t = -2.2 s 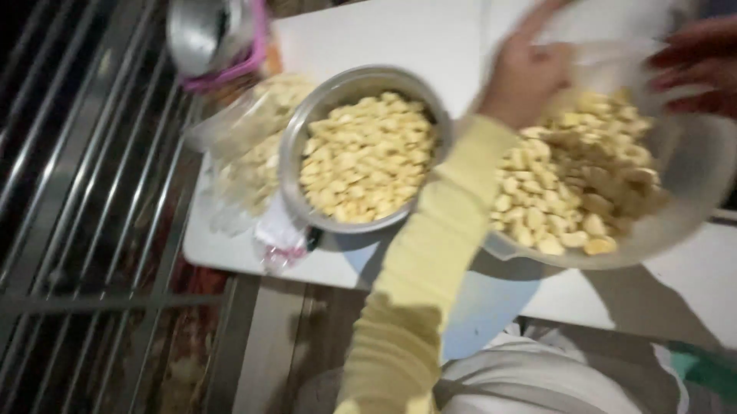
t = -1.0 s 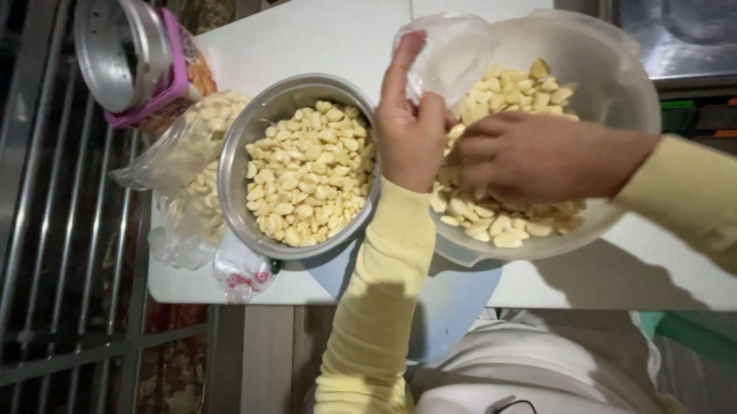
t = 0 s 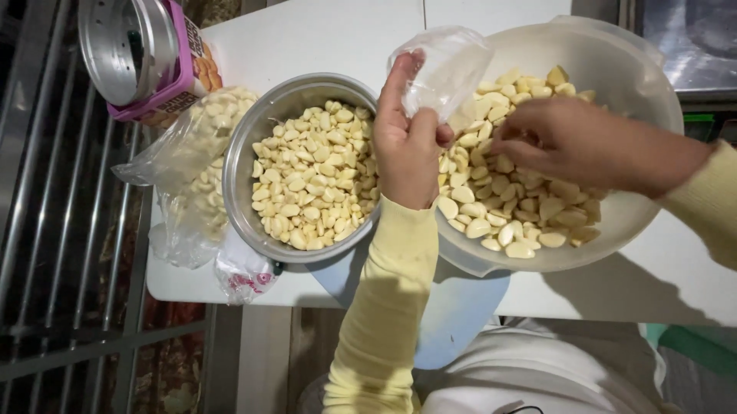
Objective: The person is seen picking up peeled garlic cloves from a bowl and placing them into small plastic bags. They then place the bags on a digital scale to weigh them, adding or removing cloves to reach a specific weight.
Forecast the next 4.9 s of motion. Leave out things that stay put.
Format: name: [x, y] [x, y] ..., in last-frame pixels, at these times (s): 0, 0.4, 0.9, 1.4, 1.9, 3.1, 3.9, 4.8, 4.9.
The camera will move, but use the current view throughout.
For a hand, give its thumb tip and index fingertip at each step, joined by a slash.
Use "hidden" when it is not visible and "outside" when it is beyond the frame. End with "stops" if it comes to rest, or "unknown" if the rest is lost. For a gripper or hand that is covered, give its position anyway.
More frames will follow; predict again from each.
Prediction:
small clear plastic bag: [443, 71] [437, 73] [445, 72] [446, 72] [464, 76] stops
handful of peeled garlic cloves: hidden hidden hidden [493, 197] [493, 192] hidden [604, 136] [561, 189] [559, 185]
left hand: [433, 115]/[408, 55] [431, 116]/[402, 59] [434, 118]/[407, 58] [435, 120]/[407, 58] [448, 121]/[435, 52] [446, 122]/[418, 53] stops
right hand: [493, 152]/[496, 153] [472, 155]/[473, 145] [457, 199]/[455, 199] [469, 226]/[478, 227] [502, 192]/[496, 222] [552, 158]/[530, 159] [588, 104]/[572, 150] [555, 192]/[521, 199] [555, 185]/[522, 193]

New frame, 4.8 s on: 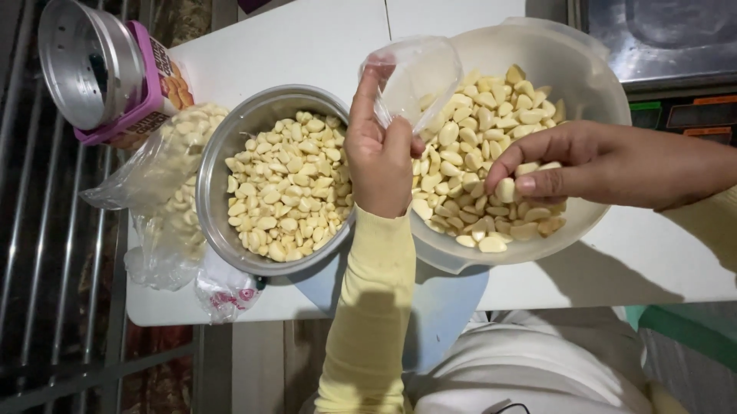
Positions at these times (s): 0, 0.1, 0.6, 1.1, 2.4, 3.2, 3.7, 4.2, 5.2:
small clear plastic bag: [416, 80] [415, 81] [415, 82] [417, 84] [422, 84] [437, 86] [471, 94] [473, 96] [422, 92]
handful of peeled garlic cloves: [521, 183] [519, 180] hidden hidden [478, 193] [513, 152] [514, 152] [517, 152] [430, 115]
left hand: [405, 126]/[373, 62] [405, 127]/[372, 63] [406, 127]/[374, 62] [406, 131]/[379, 64] [407, 131]/[377, 61] [417, 129]/[393, 58] [441, 136]/[441, 63] [440, 137]/[448, 66] [426, 127]/[397, 60]
right hand: [514, 187]/[485, 196] [515, 180]/[485, 190] [487, 189]/[480, 182] [466, 197]/[462, 179] [461, 205]/[467, 206] [504, 133]/[478, 145] [508, 136]/[474, 140] [503, 136]/[472, 136] [455, 80]/[421, 67]

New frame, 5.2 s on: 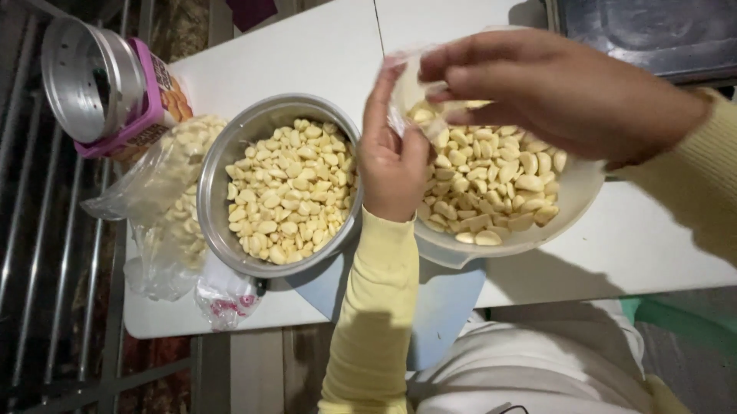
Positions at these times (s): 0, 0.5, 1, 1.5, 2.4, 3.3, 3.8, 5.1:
handful of peeled garlic cloves: hidden hidden [498, 185] [505, 149] [510, 164] hidden hidden hidden
left hand: [419, 127]/[390, 65] [409, 131]/[383, 66] [409, 132]/[385, 66] [411, 130]/[384, 66] [406, 131]/[371, 69] [395, 131]/[368, 70] [400, 133]/[368, 70] [405, 133]/[374, 72]
right hand: [445, 79]/[412, 70] [536, 205]/[507, 191] [511, 201]/[481, 157] [523, 154]/[488, 131] [479, 187]/[465, 171] [458, 112]/[448, 114] [465, 91]/[450, 104] [471, 133]/[484, 126]

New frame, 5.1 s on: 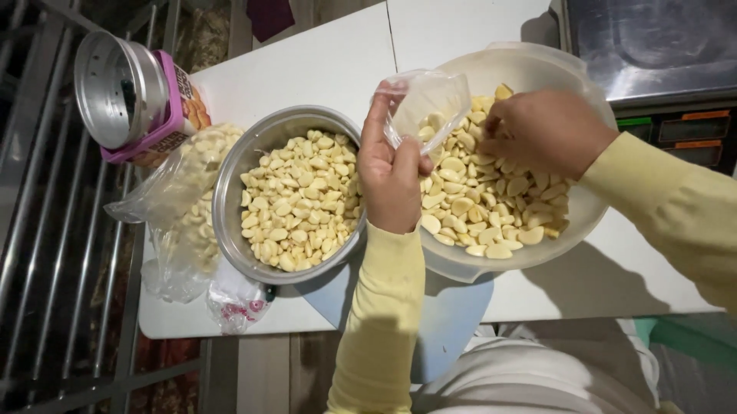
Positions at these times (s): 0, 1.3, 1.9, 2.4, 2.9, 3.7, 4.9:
left hand: [414, 144]/[385, 85] [415, 144]/[391, 83] [412, 145]/[378, 89] [415, 147]/[385, 85] [415, 146]/[386, 86] [418, 146]/[395, 83] [421, 149]/[401, 84]
right hand: [480, 145]/[494, 138] [455, 65]/[427, 71] [512, 145]/[497, 139] [510, 149]/[503, 132] [541, 87]/[527, 81] [499, 152]/[482, 141] [523, 176]/[549, 171]

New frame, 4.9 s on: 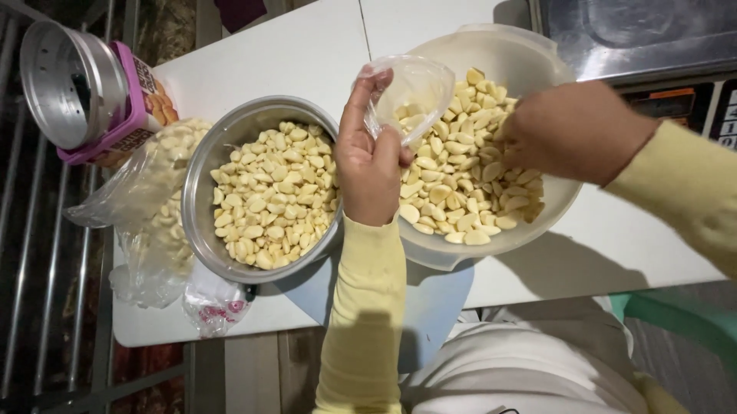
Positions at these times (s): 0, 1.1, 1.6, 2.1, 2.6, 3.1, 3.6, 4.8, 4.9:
small clear plastic bag: [410, 97] [413, 99] [427, 102] [396, 95] [392, 91] [393, 92] [399, 95] [406, 95] [406, 94]
handful of peeled garlic cloves: hidden hidden [497, 76] [401, 114] hidden hidden hidden hidden hidden
left hand: [393, 136]/[369, 68] [397, 139]/[373, 71] [408, 139]/[386, 70] [401, 133]/[369, 67] [387, 135]/[346, 71] [386, 136]/[352, 72] [390, 138]/[359, 76] [393, 138]/[369, 72] [394, 138]/[373, 74]
right hand: [500, 160]/[525, 154] [528, 148]/[550, 142] [490, 61]/[482, 92] [411, 82]/[382, 59] [450, 168]/[433, 132] [495, 96]/[470, 97] [484, 126]/[468, 96] [471, 131]/[436, 143] [471, 134]/[431, 138]

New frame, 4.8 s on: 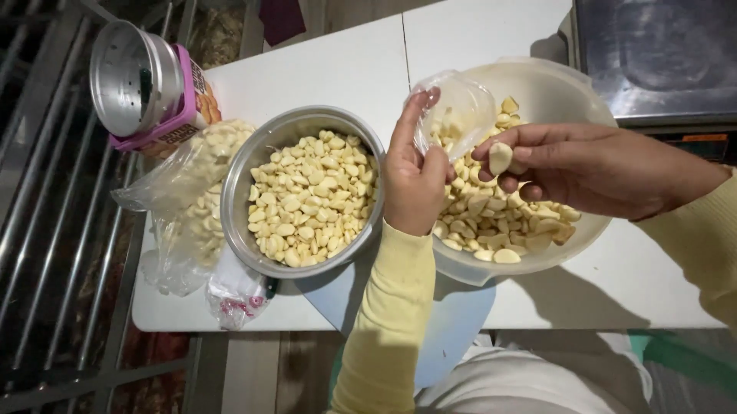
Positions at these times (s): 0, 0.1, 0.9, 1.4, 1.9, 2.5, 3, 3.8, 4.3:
small clear plastic bag: [455, 114] [455, 112] [453, 112] [453, 112] [457, 114] [461, 116] [463, 117] [468, 120] [472, 118]
handful of peeled garlic cloves: [504, 159] [507, 159] hidden hidden hidden hidden [527, 188] [523, 180] [520, 175]
left hand: [437, 152]/[423, 90] [438, 152]/[426, 92] [438, 151]/[420, 91] [440, 153]/[420, 88] [444, 153]/[423, 92] [446, 155]/[429, 92] [447, 155]/[430, 95] [449, 158]/[441, 96] [452, 158]/[443, 95]
right hand: [513, 152]/[477, 161] [514, 154]/[473, 155] [548, 142]/[525, 146] [561, 162]/[521, 161] [554, 179]/[530, 165] [509, 188]/[511, 172] [511, 205]/[503, 200] [494, 218]/[490, 203] [525, 167]/[528, 184]

